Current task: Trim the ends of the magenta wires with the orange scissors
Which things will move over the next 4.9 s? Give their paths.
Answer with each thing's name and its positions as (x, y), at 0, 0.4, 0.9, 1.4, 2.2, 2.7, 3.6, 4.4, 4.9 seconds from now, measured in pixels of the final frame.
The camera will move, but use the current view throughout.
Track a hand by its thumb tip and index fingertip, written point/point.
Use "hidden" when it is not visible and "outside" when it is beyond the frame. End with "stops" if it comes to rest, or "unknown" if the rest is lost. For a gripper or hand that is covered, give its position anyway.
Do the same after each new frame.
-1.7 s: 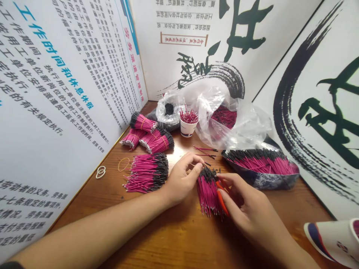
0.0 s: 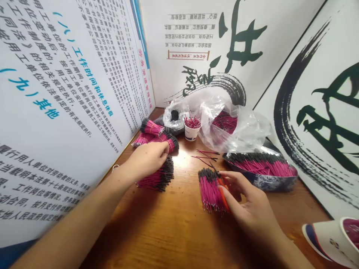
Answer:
left hand: (166, 153)/(166, 158) (165, 155)/(167, 158) (196, 169)/(197, 171) (202, 182)/(207, 183) (200, 182)/(205, 182) (200, 182)/(206, 183) (198, 169)/(201, 167) (202, 167)/(202, 169) (202, 167)/(201, 170)
right hand: (221, 187)/(218, 177) (221, 187)/(218, 177) (224, 182)/(221, 173) (221, 184)/(219, 175) (216, 189)/(210, 180) stops

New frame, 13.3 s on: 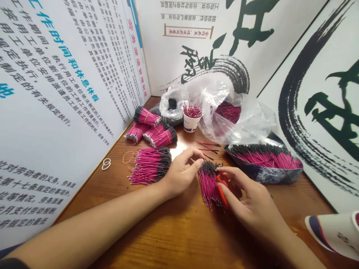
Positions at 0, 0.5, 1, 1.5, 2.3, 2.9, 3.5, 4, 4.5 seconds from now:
left hand: (204, 161)/(203, 162) (204, 161)/(203, 162) (203, 160)/(204, 161) (201, 159)/(203, 162) (200, 158)/(203, 162) (200, 159)/(202, 162) (202, 159)/(203, 162) (203, 160)/(204, 162) (203, 174)/(204, 177)

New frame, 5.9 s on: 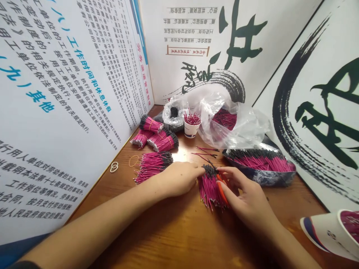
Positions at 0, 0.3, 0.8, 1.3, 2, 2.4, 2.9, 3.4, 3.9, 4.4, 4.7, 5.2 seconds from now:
left hand: (195, 178)/(201, 178) (196, 176)/(202, 178) (191, 173)/(198, 176) (193, 174)/(197, 177) (209, 165)/(205, 166) (202, 158)/(202, 160) (202, 156)/(202, 161) (201, 160)/(202, 163) stops

